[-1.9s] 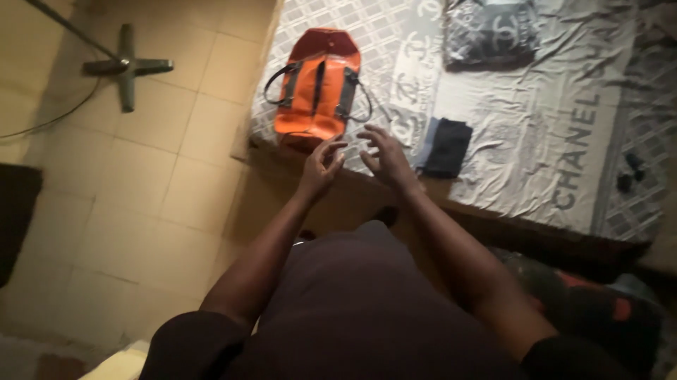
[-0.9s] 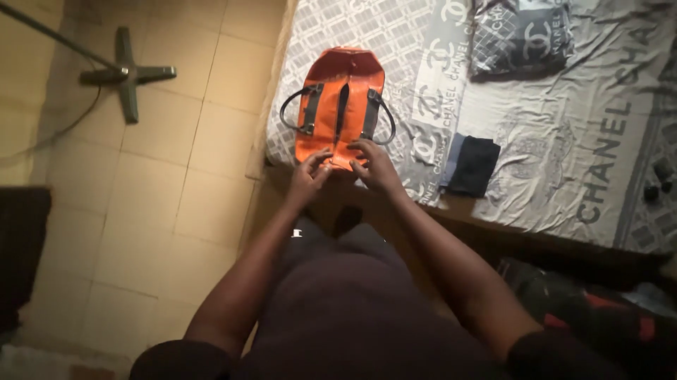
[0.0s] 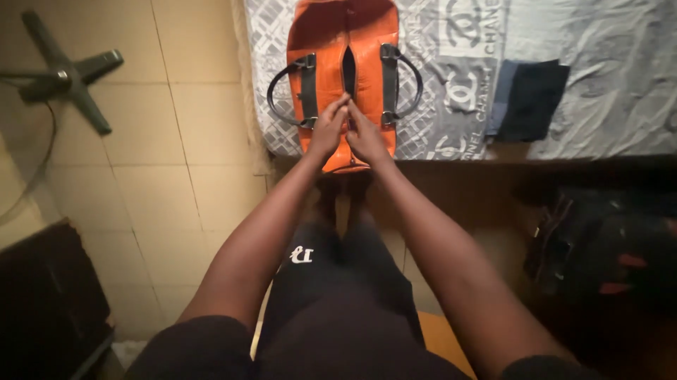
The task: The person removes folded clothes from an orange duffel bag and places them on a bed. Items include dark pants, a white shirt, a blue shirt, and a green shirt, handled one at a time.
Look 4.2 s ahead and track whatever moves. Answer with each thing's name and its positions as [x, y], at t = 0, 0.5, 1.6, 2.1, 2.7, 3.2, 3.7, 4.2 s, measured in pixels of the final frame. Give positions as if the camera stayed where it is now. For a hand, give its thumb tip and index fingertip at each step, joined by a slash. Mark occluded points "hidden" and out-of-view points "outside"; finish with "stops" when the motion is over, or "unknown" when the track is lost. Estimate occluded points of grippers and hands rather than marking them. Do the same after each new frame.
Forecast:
orange duffel bag: [346, 76] [356, 69] [361, 81] [363, 75] [350, 88] stops
folded dark navy garment: hidden [358, 61] [361, 75] [363, 68] [361, 65] [371, 111] [411, 159] [456, 131]
left hand: [345, 107]/[346, 93] [350, 83]/[319, 58] [348, 68]/[344, 73] [345, 57]/[350, 65] [340, 67]/[350, 72] [343, 120]/[357, 119] [388, 139]/[392, 117] [439, 138]/[434, 117]
right hand: [347, 130]/[350, 98] [382, 101]/[405, 68] [375, 79]/[398, 81] [387, 59]/[385, 74] [373, 79]/[372, 68] [400, 136]/[393, 122] [431, 187]/[428, 162] [476, 152]/[471, 130]

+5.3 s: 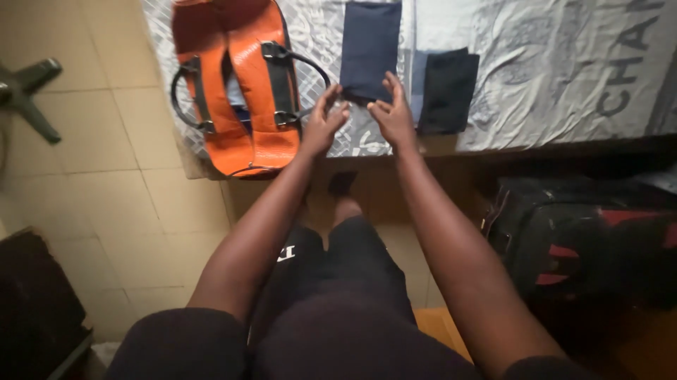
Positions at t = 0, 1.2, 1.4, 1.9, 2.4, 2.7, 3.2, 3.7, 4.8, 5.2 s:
orange duffel bag: [237, 82] [237, 82] [237, 82] [246, 56] [241, 50] [264, 61] [280, 72] [263, 69] [240, 50] [240, 50]
folded white shirt: [235, 91] [235, 91] [235, 91] [235, 91] [235, 91] [235, 91] [259, 66] [237, 62] [245, 196] [302, 193]
left hand: [345, 113]/[334, 86] [236, 168]/[236, 149] [243, 133]/[244, 114] [258, 68]/[256, 54] [221, 79]/[194, 57] [244, 66]/[240, 71] [250, 74]/[253, 73] [242, 65]/[253, 69] [225, 154]/[248, 141] [273, 153]/[291, 145]
right hand: [371, 104]/[391, 72] [265, 177]/[259, 157] [256, 145]/[254, 124] [245, 96]/[249, 66] [287, 80]/[307, 41] [291, 72]/[301, 54] [298, 75]/[310, 87] [267, 67]/[281, 75] [284, 203]/[287, 183] [325, 198]/[326, 181]

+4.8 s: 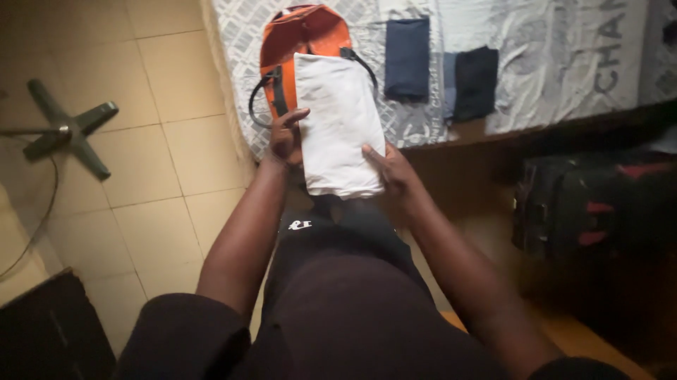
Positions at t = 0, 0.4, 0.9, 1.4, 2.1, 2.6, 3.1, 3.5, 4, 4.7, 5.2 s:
orange duffel bag: [301, 69] [301, 69] [301, 69] [301, 69] [301, 69] [301, 69] [301, 69] [301, 69] [301, 69] [316, 27] [311, 17]
folded white shirt: [338, 127] [377, 142] [396, 52] [394, 23] outside stops
left hand: [304, 112]/[322, 103] [337, 123]/[350, 118] [364, 75]/[365, 60] [369, 63]/[365, 50] [369, 74]/[358, 55] [383, 32]/[379, 22] [386, 59]/[381, 42] [323, 69]/[320, 51] [291, 89]/[288, 72] [324, 30]/[322, 16] [291, 30]/[268, 18]
right hand: [363, 147]/[358, 137] [393, 149]/[388, 141] [404, 73]/[404, 66] [402, 60]/[406, 52] [402, 64]/[416, 44] [420, 37]/[437, 8] [424, 67]/[430, 34] [362, 77]/[363, 51] [316, 97]/[319, 75] [308, 62]/[309, 34] [342, 27]/outside

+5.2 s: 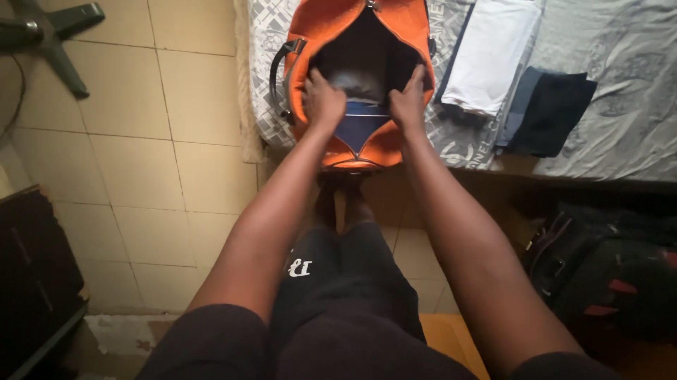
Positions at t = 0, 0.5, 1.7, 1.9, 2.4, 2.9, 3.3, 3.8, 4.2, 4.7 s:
orange duffel bag: [362, 72] [355, 68] [326, 61] stops
folded light grey shirt: [358, 76] [354, 73] [343, 95] [333, 123] [345, 175] [408, 253] [484, 251] [470, 145] [472, 44] [438, 56]
left hand: [335, 86]/[310, 66] [334, 72]/[328, 71] [321, 91]/[334, 94] [306, 113]/[328, 114] [324, 153]/[334, 147] [384, 197]/[401, 198] [454, 210]/[450, 200] [440, 131]/[441, 121] [441, 47]/[436, 33] [405, 74]/[397, 69]
right hand: [395, 91]/[419, 60] [377, 77]/[389, 80] [356, 115]/[361, 93] [349, 155]/[352, 130] [358, 197]/[362, 169] [429, 263]/[424, 221] [499, 255]/[483, 220] [482, 150]/[477, 129] [477, 67]/[485, 44] [447, 83]/[459, 71]

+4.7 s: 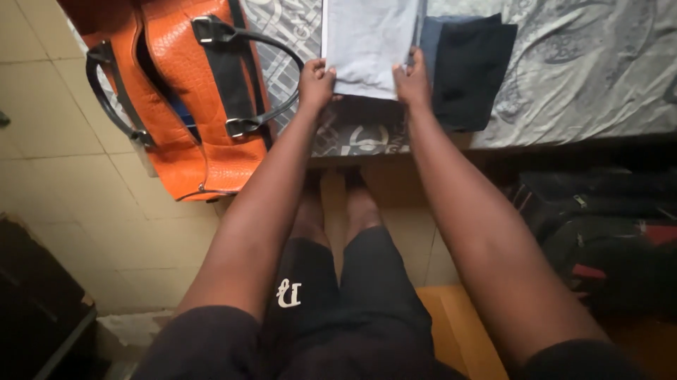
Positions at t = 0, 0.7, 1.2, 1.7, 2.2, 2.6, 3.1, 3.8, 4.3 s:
orange duffel bag: [175, 79] [175, 79] [175, 79] [175, 79] [175, 79] [175, 79] [175, 79] [225, 60] [230, 35]
folded light grey shirt: [369, 42] [372, 45] outside stops
left hand: [334, 70]/[326, 62] [343, 29]/[329, 24] [339, 74]/[324, 48] [338, 143]/[343, 130] [345, 254]/[347, 236] [321, 233]/[318, 214] [266, 177]/[248, 140] [231, 74]/[212, 48] [190, 54]/[182, 50]
right hand: [395, 68]/[408, 48] [396, 28]/[411, 5] [391, 68]/[414, 32] [393, 137]/[411, 104] [395, 270]/[404, 241] [348, 295]/[350, 263] [280, 235]/[278, 192] [252, 77]/[269, 35] [289, 44]/[323, 7]

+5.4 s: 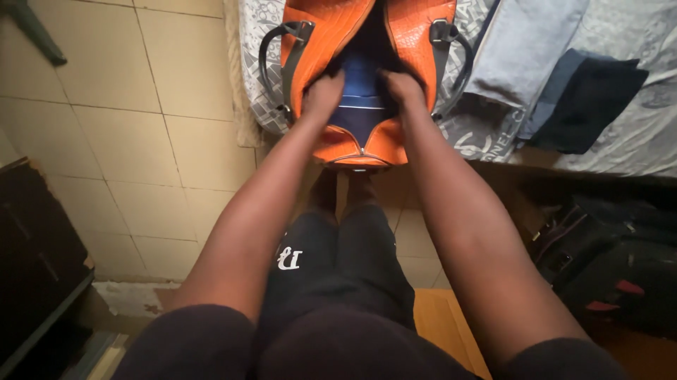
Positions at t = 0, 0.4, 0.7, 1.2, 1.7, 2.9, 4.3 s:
orange duffel bag: [365, 58] [362, 60] [362, 62] [335, 44] stops
folded blue jeans: [359, 76] [353, 74] [362, 66] [364, 156] [431, 292] [531, 370] [597, 159]
left hand: [342, 68]/[332, 73] [334, 66]/[326, 59] [335, 64]/[344, 68] [322, 160]/[338, 150] [392, 330]/[403, 271] [487, 355]/[498, 322] [588, 155]/[571, 139]
right hand: [380, 71]/[384, 77] [377, 69]/[378, 74] [382, 71]/[379, 69] [393, 207]/[396, 156] [469, 269]/[504, 220] [570, 378]/[549, 322] [609, 170]/[609, 161]

